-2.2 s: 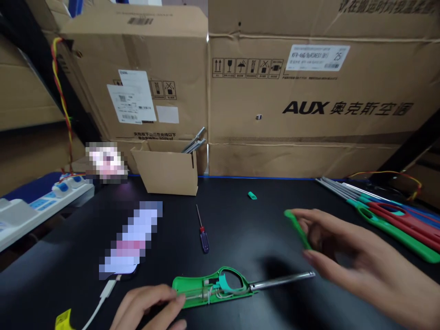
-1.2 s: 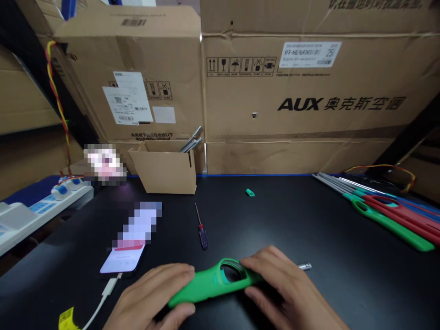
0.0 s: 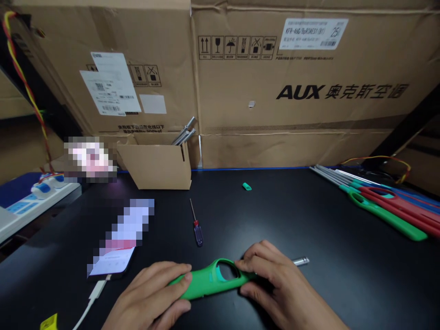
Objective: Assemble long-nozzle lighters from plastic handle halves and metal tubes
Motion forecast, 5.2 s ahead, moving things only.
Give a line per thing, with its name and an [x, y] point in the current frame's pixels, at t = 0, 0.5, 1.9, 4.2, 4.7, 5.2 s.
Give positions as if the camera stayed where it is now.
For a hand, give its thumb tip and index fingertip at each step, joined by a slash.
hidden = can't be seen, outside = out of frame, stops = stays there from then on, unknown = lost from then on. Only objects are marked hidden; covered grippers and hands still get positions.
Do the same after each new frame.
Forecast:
green lighter body with metal tube: [221, 282] [216, 269] [218, 279] [214, 277] [211, 270] [217, 257]
green handle cover half: [208, 280] [206, 279] [203, 283] [208, 284] [215, 284] [221, 262]
left hand: [189, 305]/[192, 287] [186, 304]/[196, 271] [176, 303]/[186, 278] [183, 304]/[200, 284] [205, 311]/[213, 286] [199, 277]/[217, 263]
right hand: [242, 285]/[233, 278] [242, 285]/[235, 278] [235, 294]/[216, 277] [239, 289]/[237, 299] [247, 288]/[231, 278] [251, 272]/[243, 261]

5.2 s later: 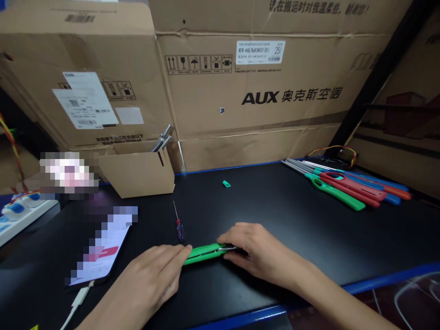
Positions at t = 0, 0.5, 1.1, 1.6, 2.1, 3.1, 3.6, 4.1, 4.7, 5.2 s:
green lighter body with metal tube: [208, 257] [208, 261] [209, 259] [211, 261] [207, 266] [200, 263] [207, 264] [211, 245] [203, 227] [212, 230]
green handle cover half: [198, 251] [198, 255] [200, 252] [206, 254] [200, 259] [191, 257] [195, 252] [200, 246] [197, 233] [206, 244]
left hand: [176, 265]/[194, 252] [189, 271]/[195, 252] [190, 267]/[198, 253] [201, 264]/[205, 249] [191, 265]/[200, 256] [185, 267]/[191, 255] unknown
right hand: [225, 255]/[218, 248] [226, 255]/[225, 255] [226, 256]/[224, 254] [226, 257]/[225, 257] [229, 260]/[226, 263] [247, 264]/[234, 262] [229, 298]/[222, 237] [207, 249]/[204, 237] [204, 221]/[190, 212] [203, 208]/[210, 226]

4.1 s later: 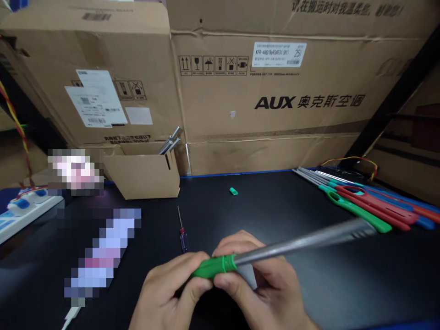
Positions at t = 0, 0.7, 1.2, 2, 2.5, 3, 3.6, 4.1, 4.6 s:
green lighter body with metal tube: [221, 268] [213, 245] [222, 247] [219, 245] [215, 240] [218, 239] [219, 237] [215, 238] [218, 240]
green handle cover half: [209, 267] [205, 252] [215, 264] [210, 256] [206, 248] [208, 245] [210, 241] [205, 244] [210, 245]
left hand: [209, 271]/[216, 269] [208, 246]/[216, 263] unknown
right hand: [218, 274]/[215, 260] [215, 240]/[198, 226] [212, 221]/[219, 241] [223, 245]/[209, 234] [218, 230]/[211, 223] [220, 249]/[213, 225] [211, 236]/[210, 228] [213, 240]/[211, 246] [215, 242]/[217, 245]

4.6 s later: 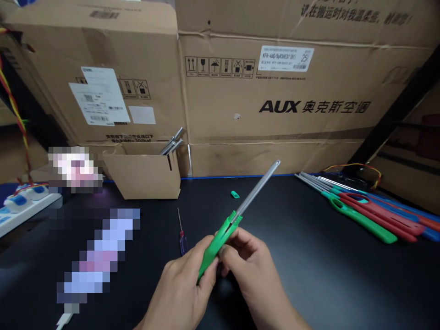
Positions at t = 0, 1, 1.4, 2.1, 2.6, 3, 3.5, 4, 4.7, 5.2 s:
green lighter body with metal tube: [220, 246] [225, 254] [218, 298] [210, 292] [214, 298] [213, 297] [208, 296] [206, 297] [209, 295] [209, 295]
green handle cover half: [211, 251] [217, 266] [204, 302] [197, 292] [200, 288] [198, 280] [196, 274] [196, 278] stops
left hand: [214, 263]/[223, 241] [227, 266]/[230, 277] [208, 311]/[223, 297] [196, 308]/[211, 278] [196, 296]/[209, 270] [194, 283]/[205, 260] [195, 284]/[205, 255] [191, 284]/[205, 253] [194, 289]/[210, 263] [194, 292]/[210, 265]
right hand: [217, 248]/[219, 252] [231, 254]/[232, 261] [269, 281]/[265, 280] [248, 284]/[236, 289] [243, 299]/[242, 301] [238, 302]/[231, 295] [229, 296]/[213, 298] [227, 303]/[206, 294] [233, 302]/[212, 302] [226, 290]/[223, 299]

